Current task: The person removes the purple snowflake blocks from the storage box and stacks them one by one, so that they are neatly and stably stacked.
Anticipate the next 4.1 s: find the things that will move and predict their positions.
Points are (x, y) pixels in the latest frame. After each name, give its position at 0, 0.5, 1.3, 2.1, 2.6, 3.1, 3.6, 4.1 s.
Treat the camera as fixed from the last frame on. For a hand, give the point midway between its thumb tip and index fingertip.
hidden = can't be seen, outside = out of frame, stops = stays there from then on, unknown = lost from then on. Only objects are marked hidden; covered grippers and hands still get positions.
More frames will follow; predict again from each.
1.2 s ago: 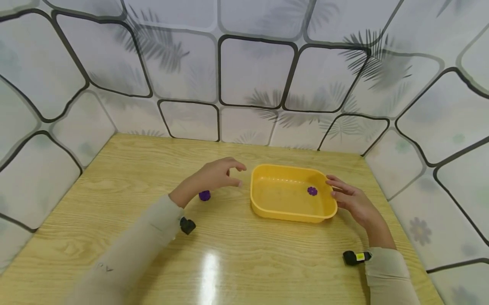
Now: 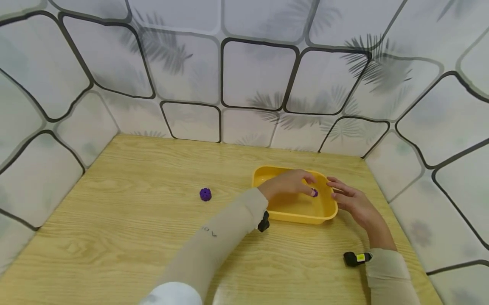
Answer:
purple snowflake block: (314, 193) (313, 193) (309, 199) (308, 203) (305, 191) (286, 176) (248, 171) (212, 177)
left hand: (315, 189) (314, 197) (312, 201) (309, 205) (306, 195) (287, 180) (251, 173) (216, 178)

